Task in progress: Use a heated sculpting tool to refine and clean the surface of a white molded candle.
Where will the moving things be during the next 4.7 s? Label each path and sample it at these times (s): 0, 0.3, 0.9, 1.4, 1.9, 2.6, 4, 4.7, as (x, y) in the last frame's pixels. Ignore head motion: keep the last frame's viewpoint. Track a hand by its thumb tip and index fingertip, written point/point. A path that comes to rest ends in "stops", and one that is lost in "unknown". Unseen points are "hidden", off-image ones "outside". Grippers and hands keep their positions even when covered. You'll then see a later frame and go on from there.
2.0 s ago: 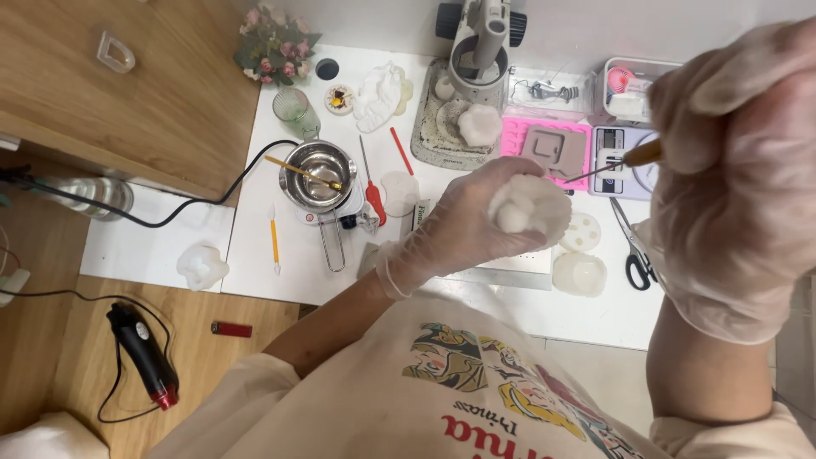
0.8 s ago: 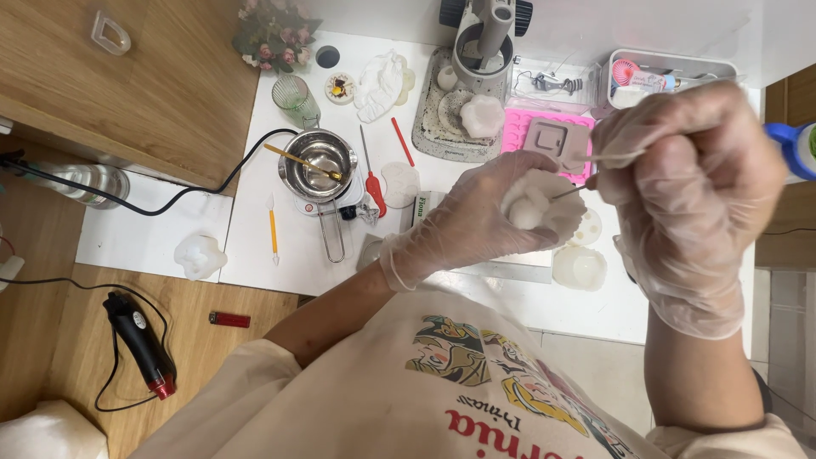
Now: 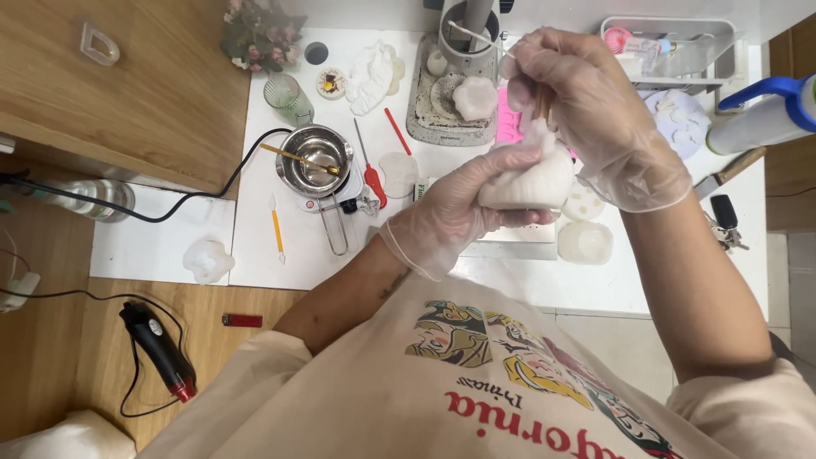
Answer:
white molded candle: (530, 175) (528, 173) (529, 171) (525, 169) (456, 109) (490, 100) (505, 104) (483, 85)
wooden-handled needle tool: (541, 102) (539, 102) (539, 99) (535, 99) (674, 68) (611, 125) (566, 122) (561, 124)
white wick with metal tab: (477, 37) (478, 36) (478, 40) (467, 35) (539, 33) (735, 26) (602, 48) (595, 55)
left hand: (530, 148)/(558, 160) (525, 141)/(557, 157) (525, 137)/(558, 157) (521, 135)/(554, 154) (428, 80)/(481, 77) (454, 69)/(505, 64) (468, 73)/(524, 71) (455, 78)/(474, 38)
right hand: (525, 45)/(510, 72) (528, 56)/(513, 74) (523, 58)/(514, 73) (517, 45)/(508, 66) (715, 38)/(683, 28) (737, 117)/(743, 80) (628, 113)/(649, 112) (632, 110)/(636, 110)

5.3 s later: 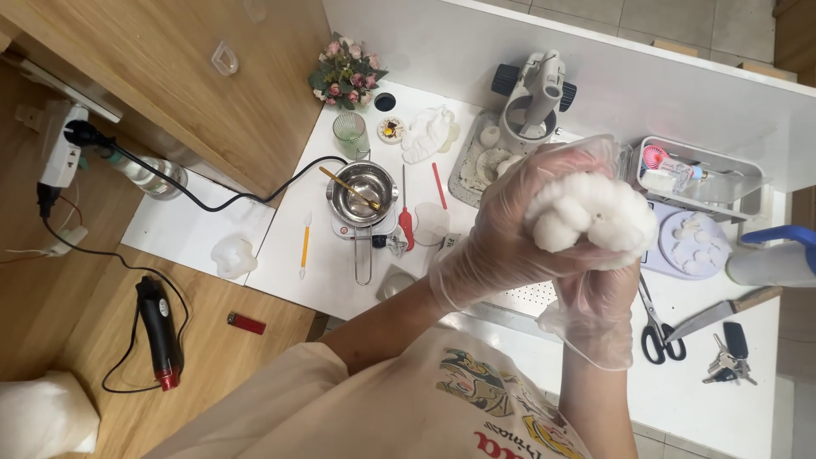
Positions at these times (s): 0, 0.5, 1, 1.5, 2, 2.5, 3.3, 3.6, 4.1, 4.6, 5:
white molded candle: (592, 218) (595, 224) (597, 227) (600, 229) (597, 224) (600, 225) (599, 225) (597, 227) (592, 228) stops
left hand: (617, 269)/(584, 169) (606, 261)/(574, 168) (611, 273)/(584, 177) (617, 279)/(590, 188) (621, 282)/(589, 180) (623, 287)/(596, 182) (624, 279)/(595, 182) (620, 281)/(592, 181) (612, 288)/(587, 186) (612, 292)/(582, 187) (616, 293)/(590, 190)
right hand: (616, 216)/(595, 189) (606, 233)/(601, 197) (608, 240)/(592, 209) (616, 243)/(599, 210) (615, 237)/(593, 211) (572, 245)/(563, 231) (595, 250)/(582, 240) (596, 251)/(583, 243) (601, 250)/(589, 245) (605, 249)/(593, 247) (607, 249)/(594, 249)

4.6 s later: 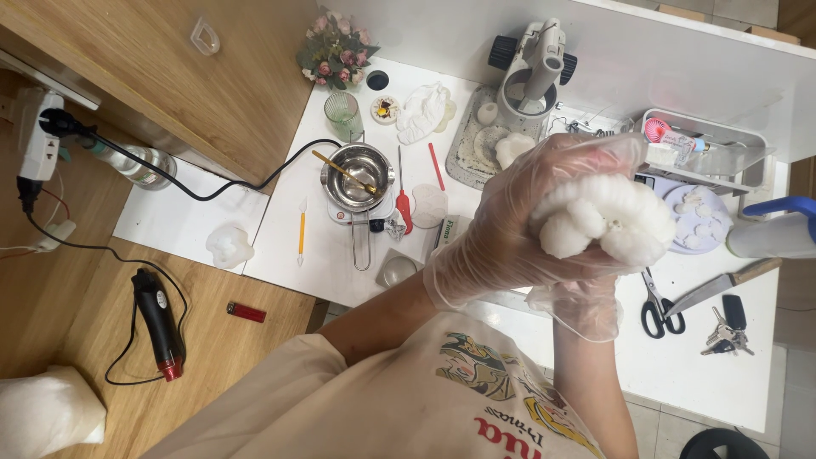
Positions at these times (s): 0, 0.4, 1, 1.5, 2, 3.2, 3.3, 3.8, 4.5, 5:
white molded candle: (604, 219) (608, 224) (608, 225) (531, 164) (540, 176) (525, 174) (526, 174) (533, 178) (541, 180) (539, 180)
wooden-handled needle tool: hidden hidden hidden (567, 186) (578, 191) (637, 246) (635, 245) (607, 238) (597, 234) (602, 219)
white wick with metal tab: hidden hidden hidden hidden hidden (574, 190) (573, 190) (571, 187) (597, 193) (587, 189)
left hand: (621, 284)/(602, 173) (625, 285)/(610, 177) (621, 279)/(604, 176) (498, 136)/(529, 128) (508, 153)/(541, 150) (497, 149)/(528, 142) (499, 150)/(527, 143) (504, 150)/(535, 144) (512, 151)/(545, 145) (511, 153)/(547, 151)
right hand: (601, 233)/(589, 230) (603, 233)/(590, 232) (632, 188)/(610, 195) (619, 177)/(613, 186) (625, 173)/(627, 189) (604, 196)/(614, 203) (603, 195)/(613, 205) (581, 190)/(591, 204) (568, 191)/(573, 183) (563, 189)/(574, 188)

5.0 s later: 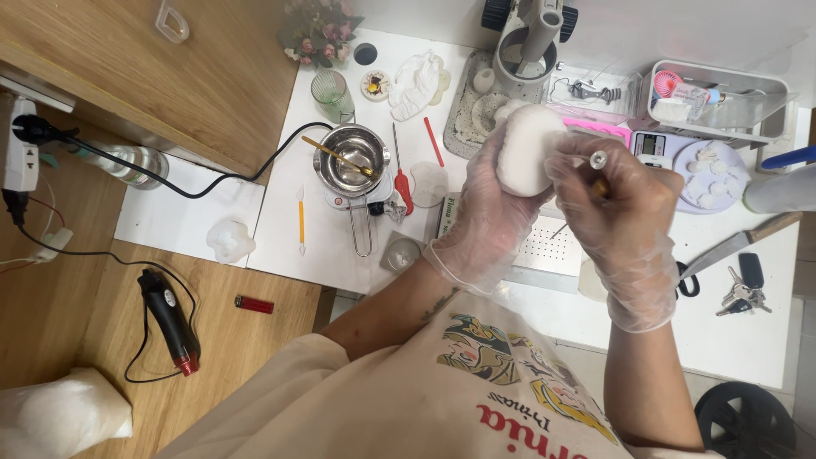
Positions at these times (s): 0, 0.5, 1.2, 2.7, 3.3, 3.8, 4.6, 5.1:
white molded candle: (529, 149) (531, 149) (532, 150) (546, 153) (548, 142) (572, 185) (599, 212) (609, 220)
wooden-handled needle tool: (597, 190) (568, 218) (568, 222) (591, 206) (622, 216) (588, 260) (600, 265) (606, 268)
left hand: (498, 122)/(536, 116) (500, 125)/(539, 119) (501, 127)/(539, 122) (511, 127)/(550, 122) (520, 131)/(532, 107) (585, 199)/(548, 122) (620, 246)/(593, 162) (618, 259)/(597, 176)
right hand: (554, 160)/(565, 157) (556, 158)/(566, 148) (556, 159)/(566, 154) (566, 165)/(569, 165) (586, 175)/(596, 184) (594, 199)/(591, 185) (629, 202)/(613, 194) (635, 200)/(631, 194)

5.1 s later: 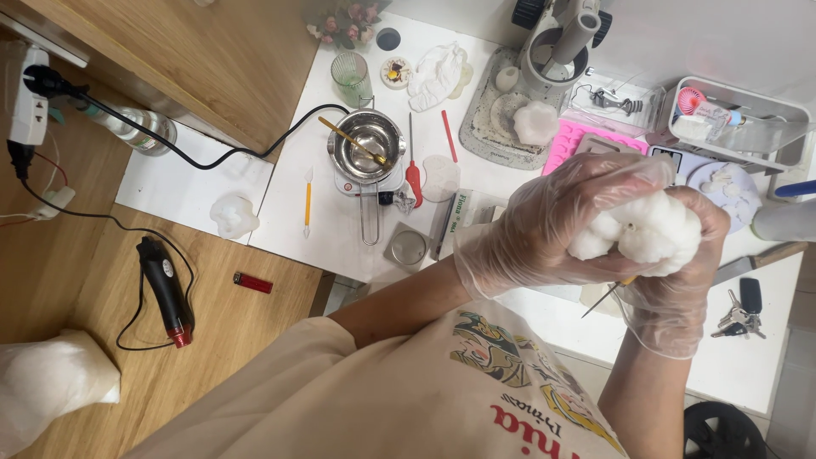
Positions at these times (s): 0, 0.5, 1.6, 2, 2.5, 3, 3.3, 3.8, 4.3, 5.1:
white molded candle: (643, 231) (611, 161) (568, 138) (640, 216) (666, 239) (691, 234) (693, 234) (594, 147) (558, 145) (541, 142)
wooden-handled needle tool: (624, 280) (637, 272) (604, 249) (609, 282) (612, 292) (595, 303) (596, 303) (613, 272) (614, 274) (637, 286)
white wick with metal tab: hidden hidden (588, 167) hidden hidden hidden hidden (619, 181) (607, 175) (604, 171)
left hand: (644, 271)/(640, 184) (607, 170)/(605, 124) (540, 126)/(558, 106) (657, 259)/(645, 164) (659, 281)/(676, 185) (690, 278)/(709, 180) (696, 276)/(710, 173) (570, 124)/(598, 120) (526, 108)/(576, 108) (511, 109)/(551, 105)
right hand: (662, 214)/(658, 208) (639, 204)/(646, 191) (590, 175)/(601, 176) (636, 206)/(641, 186) (646, 226)/(639, 197) (624, 204)/(619, 181) (639, 211)/(630, 186) (645, 191)/(630, 195) (634, 187)/(629, 190) (656, 195)/(652, 196)

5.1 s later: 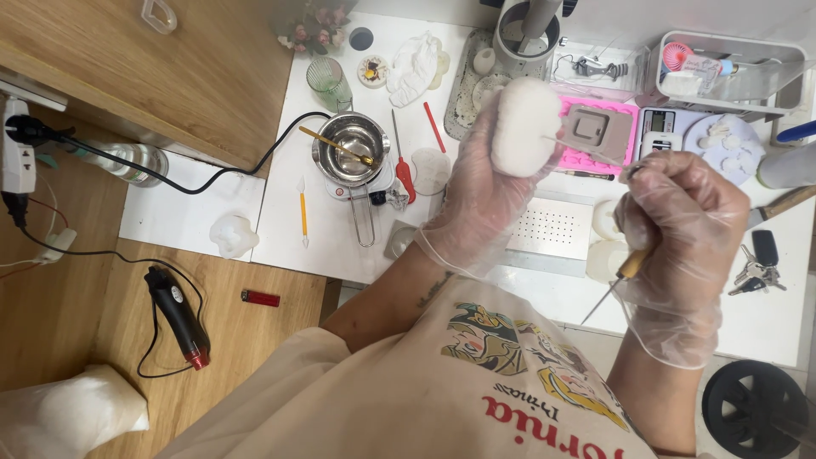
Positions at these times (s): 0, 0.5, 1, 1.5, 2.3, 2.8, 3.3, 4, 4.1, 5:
white molded candle: (525, 126) (518, 123) (514, 123) (511, 122) (536, 128) (546, 126) (554, 130) (560, 131) (558, 132) (602, 199)
wooden-handled needle tool: (630, 266) (637, 270) (634, 260) (600, 241) (610, 209) (629, 206) (633, 216) (639, 234) (638, 237) (628, 258)
white wick with metal tab: (589, 152) (585, 150) (582, 149) (554, 152) (557, 163) (563, 174) (567, 195) (567, 199) (562, 197) hidden
left hand: (491, 95)/(532, 87) (482, 95)/(531, 86) (482, 100)/(536, 93) (476, 101)/(528, 93) (497, 105)/(537, 93) (520, 117)/(532, 88) (530, 127)/(534, 94) (540, 125)/(543, 105) (537, 125)/(540, 101) (627, 238)/(590, 145)
right hand: (644, 173)/(639, 174) (647, 181)/(642, 185) (641, 174)/(625, 163) (554, 177)/(568, 155) (564, 152)/(576, 144) (571, 159)/(585, 152) (578, 165)/(582, 156) (582, 168)/(583, 168) (583, 169)/(583, 166) (612, 196)/(607, 175)

